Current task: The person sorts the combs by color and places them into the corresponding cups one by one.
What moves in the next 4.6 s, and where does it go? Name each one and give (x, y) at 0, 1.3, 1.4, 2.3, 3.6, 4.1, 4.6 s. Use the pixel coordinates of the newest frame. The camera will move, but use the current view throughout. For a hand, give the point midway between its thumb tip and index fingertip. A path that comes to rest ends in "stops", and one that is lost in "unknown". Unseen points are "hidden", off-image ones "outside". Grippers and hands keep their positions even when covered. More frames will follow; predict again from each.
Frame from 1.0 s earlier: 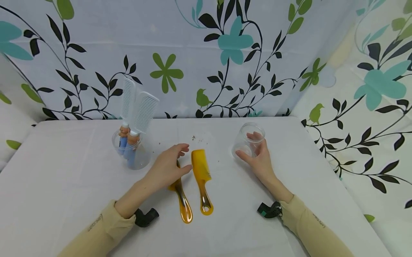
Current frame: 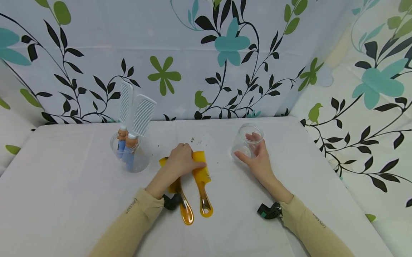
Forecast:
amber comb with a hole in the handle: (202, 182) (202, 178) (201, 177) (214, 169) (218, 160) (220, 152) (225, 140)
left hand: (195, 160) (201, 152) (201, 152) (207, 146) (205, 137) (206, 129) (207, 120)

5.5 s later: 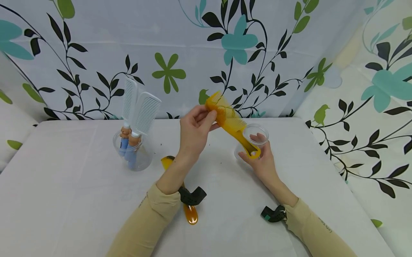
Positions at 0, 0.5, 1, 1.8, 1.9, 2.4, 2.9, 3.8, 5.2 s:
amber comb with a hole in the handle: (236, 128) (240, 116) (245, 119) (251, 129) (251, 130) stops
left hand: (213, 111) (215, 104) (223, 109) (233, 117) (234, 118) (236, 120) (238, 122) (237, 124) (215, 136)

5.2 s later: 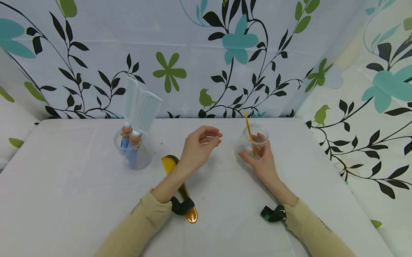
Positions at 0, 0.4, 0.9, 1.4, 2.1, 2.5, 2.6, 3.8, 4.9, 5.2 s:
curved amber comb with a dark stripe: (180, 186) (180, 186) (180, 186) (180, 186) (180, 188) (180, 189) (180, 189) (185, 190) (188, 197) (188, 199)
left hand: (215, 135) (201, 139) (183, 148) (166, 155) (166, 160) (172, 162) (173, 163) (180, 162) stops

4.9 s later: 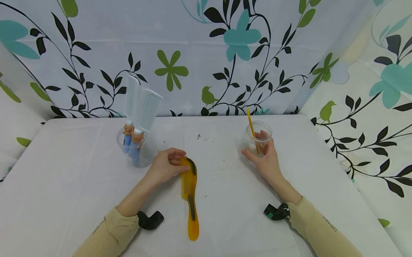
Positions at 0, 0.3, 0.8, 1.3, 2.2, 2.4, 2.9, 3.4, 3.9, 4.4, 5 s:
curved amber comb with a dark stripe: (190, 196) (190, 197) (191, 198) (192, 199) (193, 198) (193, 195) (207, 185) (219, 166) (225, 152) (231, 138) (235, 130)
left hand: (184, 161) (185, 161) (186, 162) (187, 162) (189, 162) (190, 161) (195, 151) (199, 139) (198, 129) (199, 121) (204, 114)

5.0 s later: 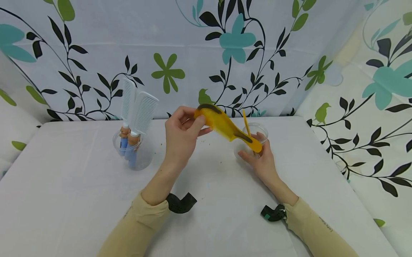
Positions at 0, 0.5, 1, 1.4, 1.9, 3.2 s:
curved amber comb with a dark stripe: (231, 131) (236, 126) (243, 126) (246, 131) (255, 135) (255, 135)
left hand: (200, 115) (206, 112) (219, 121) (226, 125) (231, 125) unknown

